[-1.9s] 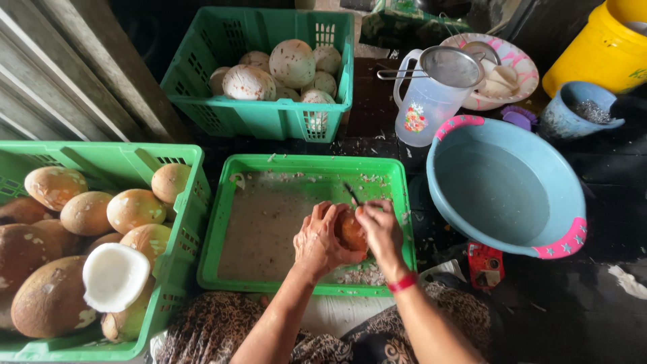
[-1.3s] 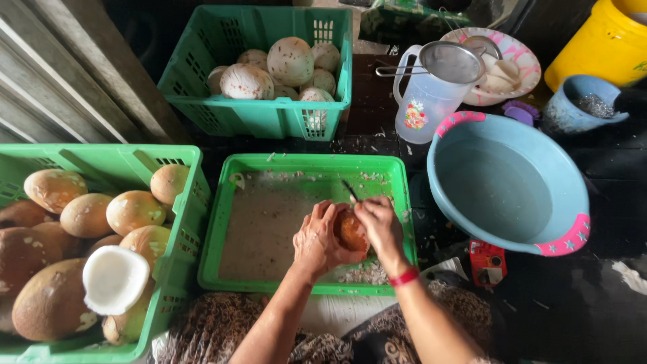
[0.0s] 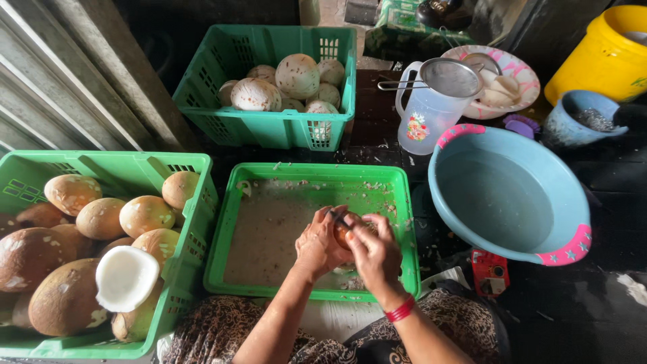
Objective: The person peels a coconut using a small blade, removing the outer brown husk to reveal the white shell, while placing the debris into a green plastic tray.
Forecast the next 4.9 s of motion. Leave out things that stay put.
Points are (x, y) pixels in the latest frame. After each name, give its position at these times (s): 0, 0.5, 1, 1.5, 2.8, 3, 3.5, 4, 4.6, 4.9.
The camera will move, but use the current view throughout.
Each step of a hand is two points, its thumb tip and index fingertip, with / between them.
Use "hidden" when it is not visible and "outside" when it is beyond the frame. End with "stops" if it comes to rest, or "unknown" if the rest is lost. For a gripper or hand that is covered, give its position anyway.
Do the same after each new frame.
small black-handled knife: (342, 222) (356, 197) (329, 210) (368, 200) (365, 205) (373, 203) (325, 234) (362, 193) (355, 194) (359, 199)
left hand: (360, 259)/(345, 211) (365, 265)/(347, 216) (362, 260)/(340, 216) (362, 268)/(343, 215) (368, 267)/(349, 217) (360, 269)/(345, 204) (352, 241)/(345, 212) (361, 260)/(346, 210) stops
right hand: (350, 233)/(346, 221) (361, 208)/(355, 205) (338, 219)/(340, 217) (368, 215)/(358, 211) (366, 216)/(354, 217) (376, 216)/(370, 210) (338, 243)/(337, 226) (365, 209)/(367, 202) (359, 207)/(362, 205) (360, 212)/(367, 220)

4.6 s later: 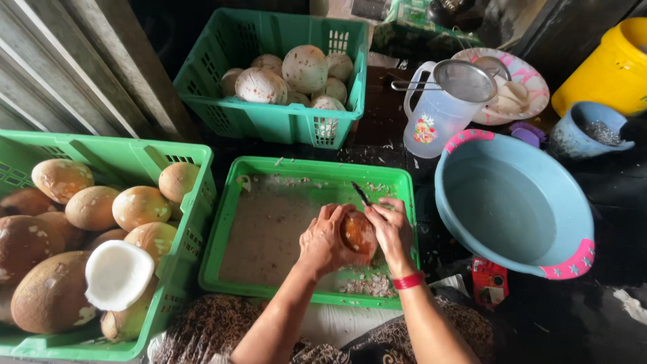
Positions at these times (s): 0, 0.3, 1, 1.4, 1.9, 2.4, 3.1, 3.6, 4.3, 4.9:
partly peeled coconut: (355, 234) (358, 240) (355, 247) (353, 247) (356, 244) (352, 247) (363, 246) (356, 246) (363, 246) (354, 246)
small black-handled knife: (363, 196) (367, 201) (363, 204) (359, 214) (352, 208) (339, 225) (381, 202) (355, 228) (375, 205) (351, 226)
left hand: (371, 265)/(353, 210) (370, 266)/(358, 215) (366, 275)/(355, 218) (370, 278)/(351, 221) (372, 274)/(356, 220) (367, 254)/(359, 224) (373, 277)/(362, 220) (368, 258)/(362, 222) (383, 273)/(358, 218) (371, 257)/(355, 226)
right hand: (366, 210)/(369, 207) (367, 215)/(374, 223) (367, 221)/(365, 211) (362, 232)/(361, 234) (360, 225)/(361, 229) (351, 237)/(346, 222) (382, 217)/(376, 209) (361, 242)/(359, 229) (377, 217)/(370, 212) (359, 241)/(357, 230)

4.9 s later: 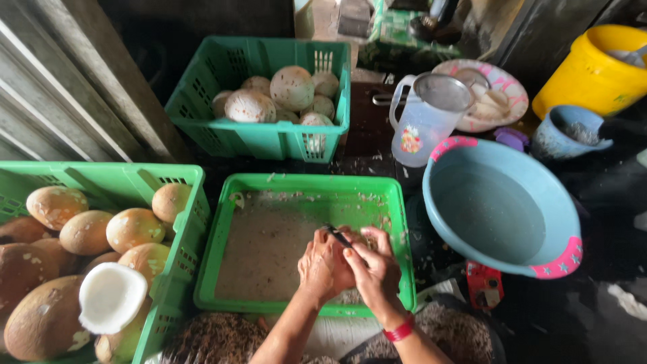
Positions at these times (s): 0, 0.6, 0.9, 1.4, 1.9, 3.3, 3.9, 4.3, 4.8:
small black-handled knife: (340, 237) (334, 236) (363, 217) (357, 209) (323, 235) (358, 208) (358, 206) (356, 207) (349, 212)
left hand: (361, 266)/(344, 237) (359, 260)/(349, 230) (369, 273)/(346, 232) (367, 283)/(348, 229) (363, 266)/(348, 227) (362, 269)/(348, 224) (364, 277)/(341, 222) stops
right hand: (348, 252)/(345, 240) (344, 248)/(340, 238) (366, 233)/(361, 225) (361, 220)/(356, 222) (332, 245)/(335, 242) (355, 219)/(371, 234) (361, 219)/(353, 214) (359, 221)/(355, 214) (352, 224)/(353, 220)

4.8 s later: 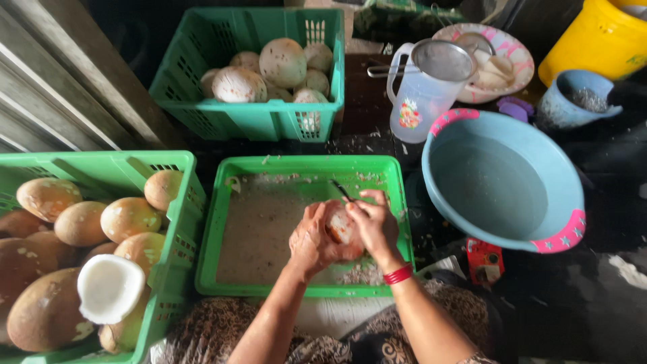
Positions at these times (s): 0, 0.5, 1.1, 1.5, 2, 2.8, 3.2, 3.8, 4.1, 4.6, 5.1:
small black-handled knife: (345, 193) (318, 227) (357, 189) (344, 201) (329, 198) (345, 187) (341, 191) (341, 192) (358, 199) (317, 224) (348, 193)
left hand: (363, 258)/(339, 204) (348, 238)/(338, 204) (355, 266)/(344, 208) (356, 252)/(331, 195) (350, 248)/(338, 204) (358, 254)/(338, 201) (363, 261)/(340, 211) (360, 262)/(337, 212) (360, 265)/(334, 210) (342, 234)/(337, 209) (359, 267)/(341, 213)
right hand: (348, 205)/(349, 201) (330, 237)/(326, 221) (358, 203)/(353, 196) (349, 217)/(348, 215) (341, 214)/(339, 210) (349, 199)/(345, 200) (348, 199)/(343, 200) (346, 202)/(344, 207) (356, 212)/(352, 207) (328, 235)/(328, 221) (352, 203)/(349, 209)

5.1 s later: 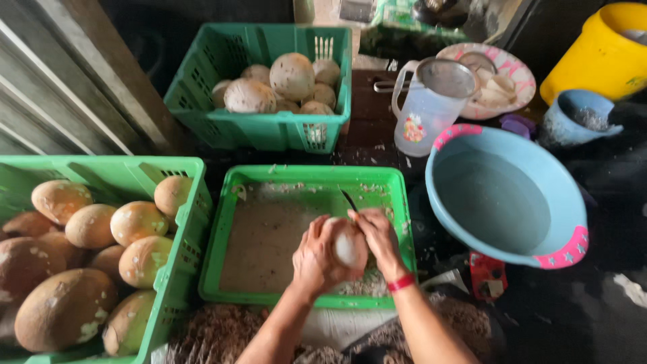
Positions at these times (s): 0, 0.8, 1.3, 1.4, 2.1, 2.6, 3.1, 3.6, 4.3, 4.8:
small black-handled knife: (351, 203) (321, 228) (349, 202) (355, 206) (347, 202) (359, 205) (348, 212) (352, 199) (368, 203) (371, 202)
left hand: (360, 276)/(344, 222) (354, 252)/(338, 215) (362, 272)/(340, 218) (361, 275)/(343, 218) (356, 273)/(338, 218) (351, 271)/(341, 221) (365, 272)/(344, 219) (362, 273)/(344, 218) (348, 277)/(333, 218) (358, 272)/(345, 219)
right hand: (355, 213)/(351, 219) (331, 240)/(329, 227) (352, 213)/(347, 213) (353, 217)/(345, 219) (349, 214)/(349, 219) (360, 220)/(353, 217) (351, 225)/(346, 230) (357, 211)/(354, 208) (371, 215)/(363, 212) (370, 217)/(359, 215)

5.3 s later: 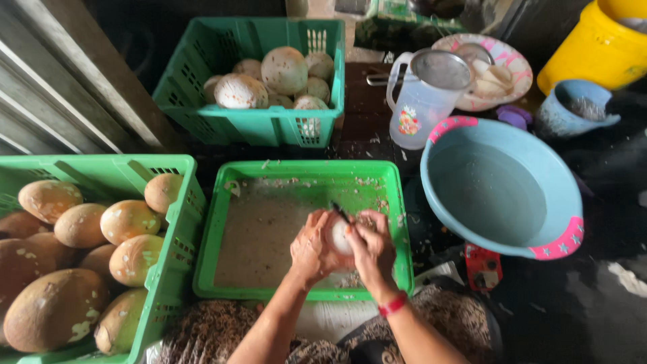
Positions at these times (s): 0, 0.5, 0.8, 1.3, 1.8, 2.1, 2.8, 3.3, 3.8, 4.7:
small black-handled knife: (342, 214) (340, 208) (338, 206) (332, 213) (358, 200) (358, 197) (333, 221) (351, 199) (353, 203) (320, 229)
left hand: (355, 264)/(339, 214) (361, 262)/(335, 210) (357, 263)/(339, 217) (355, 260)/(324, 211) (338, 224)/(325, 225) (360, 266)/(336, 209) (351, 263)/(332, 214) (355, 266)/(335, 213) (352, 278)/(342, 215) (344, 253)/(334, 205)
right hand: (349, 228)/(346, 225) (346, 221)/(349, 228) (343, 221)/(347, 226) (338, 227)/(338, 219) (358, 214)/(353, 211) (352, 209)/(348, 208) (339, 231)/(337, 229) (347, 208)/(344, 216) (348, 231)/(346, 222) (326, 240)/(330, 237)

